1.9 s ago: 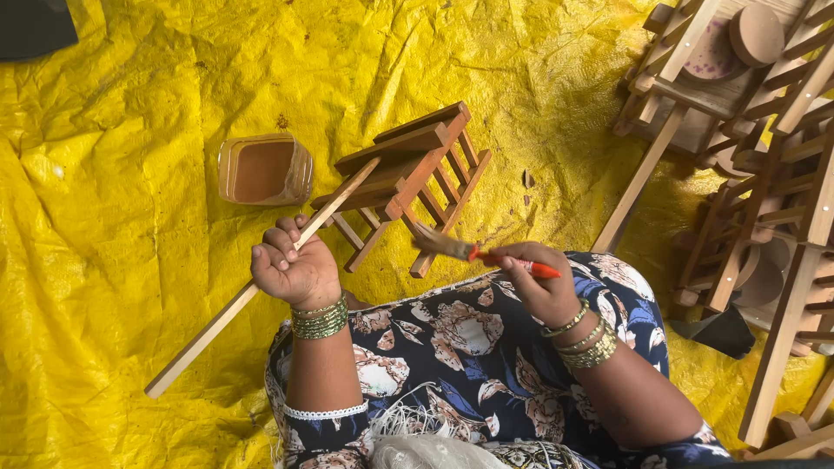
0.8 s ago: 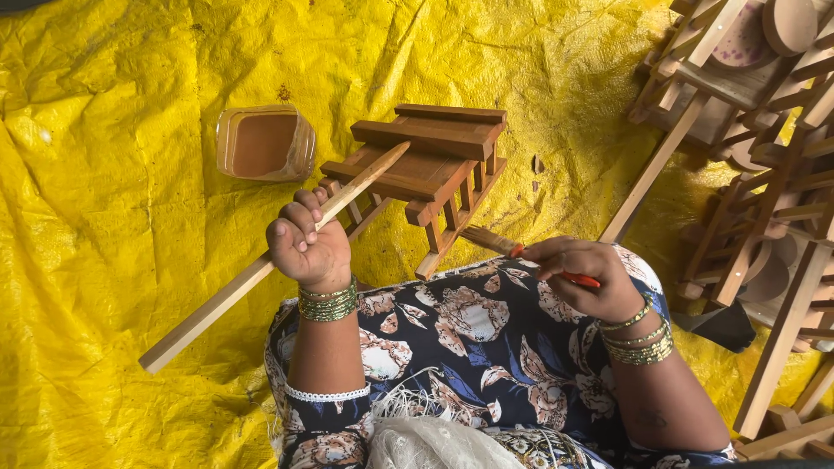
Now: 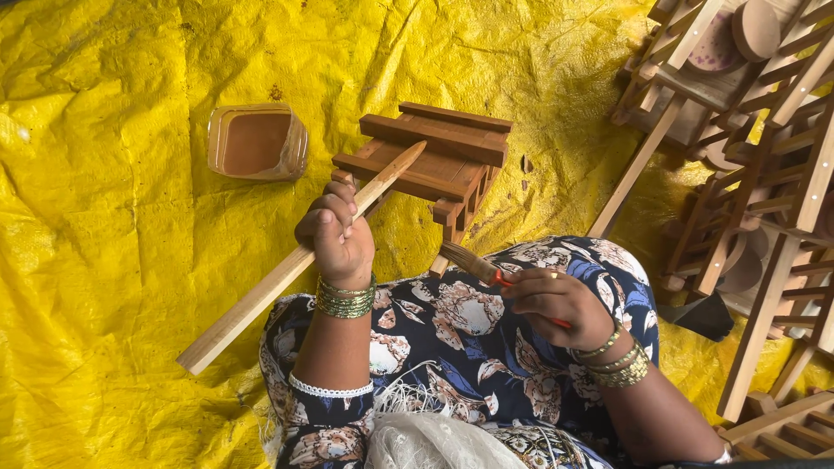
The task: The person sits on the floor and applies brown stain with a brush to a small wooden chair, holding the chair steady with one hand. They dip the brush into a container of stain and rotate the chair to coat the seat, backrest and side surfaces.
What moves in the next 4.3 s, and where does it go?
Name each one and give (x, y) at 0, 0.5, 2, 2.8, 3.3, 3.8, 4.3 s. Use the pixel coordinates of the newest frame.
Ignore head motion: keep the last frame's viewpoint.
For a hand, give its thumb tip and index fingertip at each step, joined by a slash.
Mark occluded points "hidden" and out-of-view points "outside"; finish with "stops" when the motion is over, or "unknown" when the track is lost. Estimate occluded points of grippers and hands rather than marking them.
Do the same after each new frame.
small wooden chair-like cart with long handle: (417, 165) (383, 146) (410, 157) (404, 153) stops
paintbrush with orange handle: (502, 280) (492, 257) (485, 277) (471, 255) (476, 263) stops
left hand: (327, 212)/(341, 236) (289, 193)/(308, 219) (358, 207)/(363, 228) (341, 195)/(352, 221) (335, 191)/(349, 218) (323, 189)/(336, 218) (322, 188)/(337, 218)
right hand: (529, 313)/(517, 309) (512, 283)/(500, 281) (512, 290)/(508, 287) (493, 272)/(490, 269) (490, 280)/(486, 274) (490, 286)/(487, 281) (483, 285)/(481, 276)

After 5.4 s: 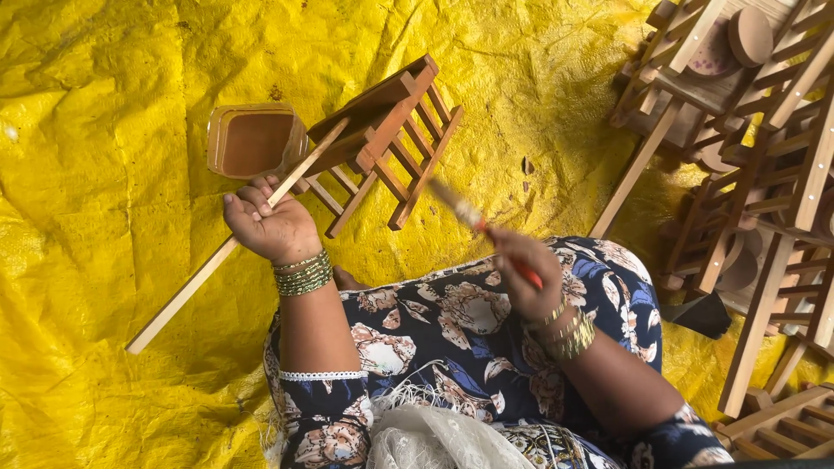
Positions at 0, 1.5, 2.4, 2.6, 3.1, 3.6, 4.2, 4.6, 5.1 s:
small wooden chair-like cart with long handle: (374, 137) (372, 131) (381, 126) (375, 126) (388, 128) (395, 171) (386, 172) (380, 171) (378, 179)
paintbrush with orange handle: (482, 228) (465, 269) (494, 224) (509, 221) (499, 195) (521, 184) (477, 170) (461, 176) (469, 173)
left hand: (225, 197)/(255, 216) (245, 190)/(276, 211) (268, 185)/(296, 204) (259, 185)/(288, 205) (324, 177)/(335, 182) (246, 171)/(283, 181) (280, 167)/(297, 184) (288, 173)/(294, 177) (184, 238)/(191, 235)
right hand: (498, 259)/(497, 255) (472, 302)/(477, 296) (516, 245)/(514, 244) (530, 248)/(529, 243) (514, 219)/(514, 211) (544, 205)/(541, 194) (507, 176)/(504, 175) (487, 190)/(488, 186) (496, 192)/(488, 179)

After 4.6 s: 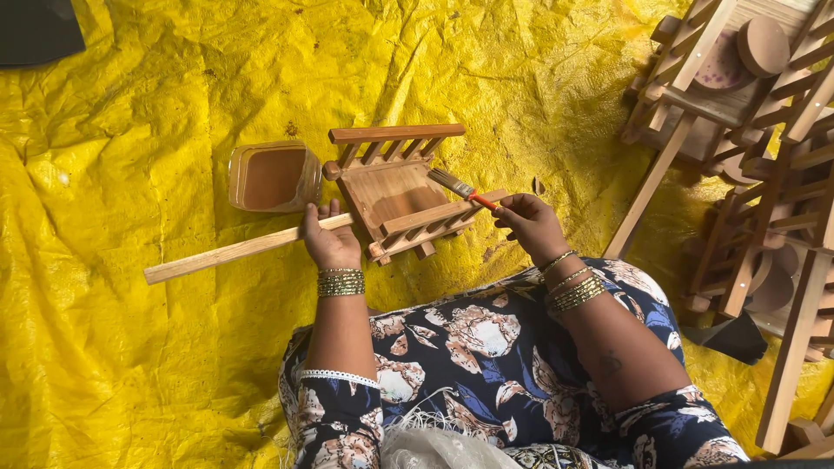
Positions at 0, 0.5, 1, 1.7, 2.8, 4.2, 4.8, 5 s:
small wooden chair-like cart with long handle: (394, 195) (393, 203) (397, 204) (403, 198) (406, 204) (411, 204) (425, 234) (425, 235)
paintbrush with orange handle: (474, 197) (481, 194) (474, 194) (463, 167) (448, 180) (453, 199) (339, 142) (347, 144)
left hand: (306, 201)/(312, 205) (212, 267)/(219, 263) (217, 252)/(232, 256) (189, 271)/(244, 262) (168, 287)/(232, 280) (182, 284)/(245, 277) (334, 311)/(352, 310) (365, 293)/(374, 297)
right hand: (501, 210)/(502, 206) (509, 212)/(501, 199) (493, 209)/(488, 195) (480, 183)/(477, 176) (468, 204)/(455, 183) (474, 223)/(462, 203) (353, 132)/(347, 127) (353, 134)/(354, 130)

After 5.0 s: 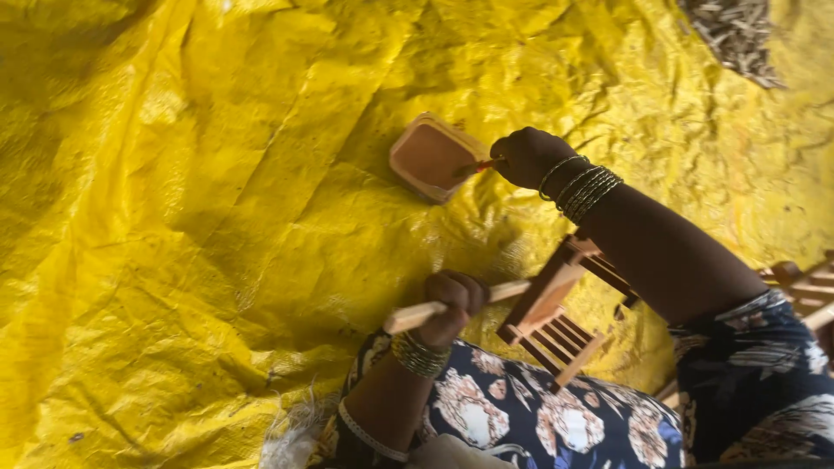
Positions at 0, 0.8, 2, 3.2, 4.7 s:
small wooden chair-like cart with long handle: (554, 300) (561, 294) (556, 287) (550, 282) (550, 280)
paintbrush with orange handle: (481, 165) (492, 164) (519, 172) stops
left hand: (467, 313)/(453, 317) (485, 338)/(463, 331) (483, 330)/(461, 326) (476, 324)/(457, 325) (476, 323)/(457, 326)
right hand: (496, 163)/(494, 158) (522, 162)/(514, 157) (554, 182)/(536, 170) (560, 177)/(551, 175) (560, 185)/(545, 173)

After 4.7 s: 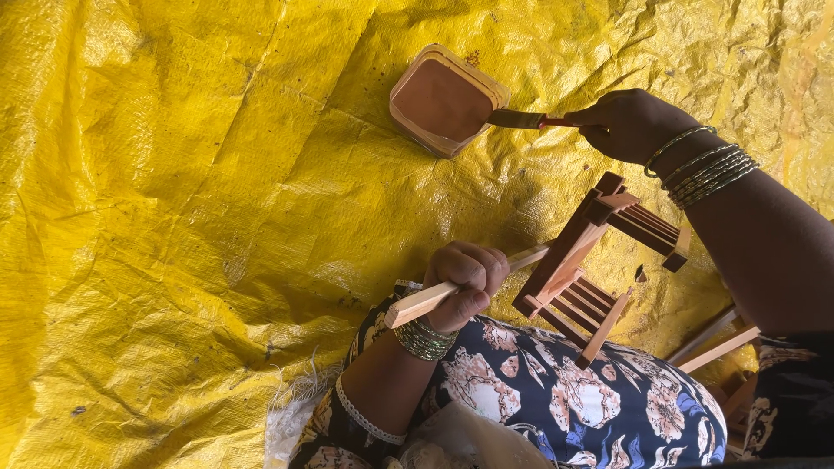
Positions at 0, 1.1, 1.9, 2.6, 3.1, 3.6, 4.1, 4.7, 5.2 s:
small wooden chair-like cart with long handle: (573, 257) (571, 256) (518, 211) (479, 210) (478, 213) (475, 212) (487, 212) (480, 210) (476, 208)
paintbrush with orange handle: (541, 121) (531, 113) (600, 236) (550, 201) (512, 190) (484, 197) (533, 208) (504, 184) (495, 195)
left hand: (487, 306)/(466, 303) (484, 298)/(466, 297) (357, 176)/(354, 193) (230, 186)/(278, 193) (236, 169)/(289, 183) (243, 179)/(272, 177) (255, 179)/(280, 177) (258, 169)/(282, 173) (255, 178)/(281, 176)
right hand: (585, 133)/(568, 118) (571, 126)/(552, 111) (640, 253)/(627, 245) (571, 200)/(570, 203) (526, 190)/(520, 189) (490, 208)/(490, 203) (544, 221)/(545, 213) (502, 216)/(507, 195) (490, 224)/(493, 203)

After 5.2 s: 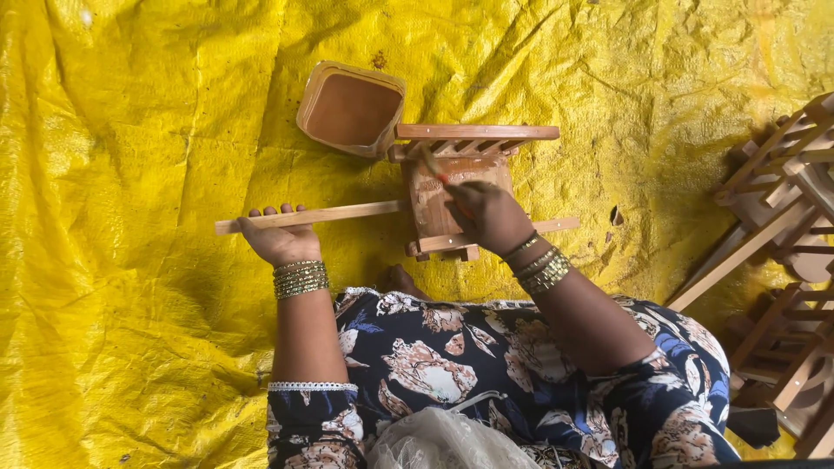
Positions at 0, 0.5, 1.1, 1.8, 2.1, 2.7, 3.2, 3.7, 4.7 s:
paintbrush with orange handle: (444, 180) (450, 183) (447, 176) (477, 179) (490, 171) (496, 167) (494, 166) (488, 166) (513, 171)
left hand: (236, 225)/(258, 217) (236, 219)/(256, 216) (231, 218)/(254, 214) (229, 217)/(250, 215) (227, 215)/(247, 215) (225, 215)/(245, 214) (222, 219)/(245, 216) (219, 220)/(244, 216) (222, 212)/(242, 214)
right hand: (447, 209)/(445, 188) (457, 213)/(455, 194) (456, 207)/(455, 187) (486, 207)/(484, 189) (500, 204)/(500, 187) (505, 193)/(502, 179) (499, 191)/(498, 176) (493, 190)/(493, 177) (523, 195)/(519, 184)

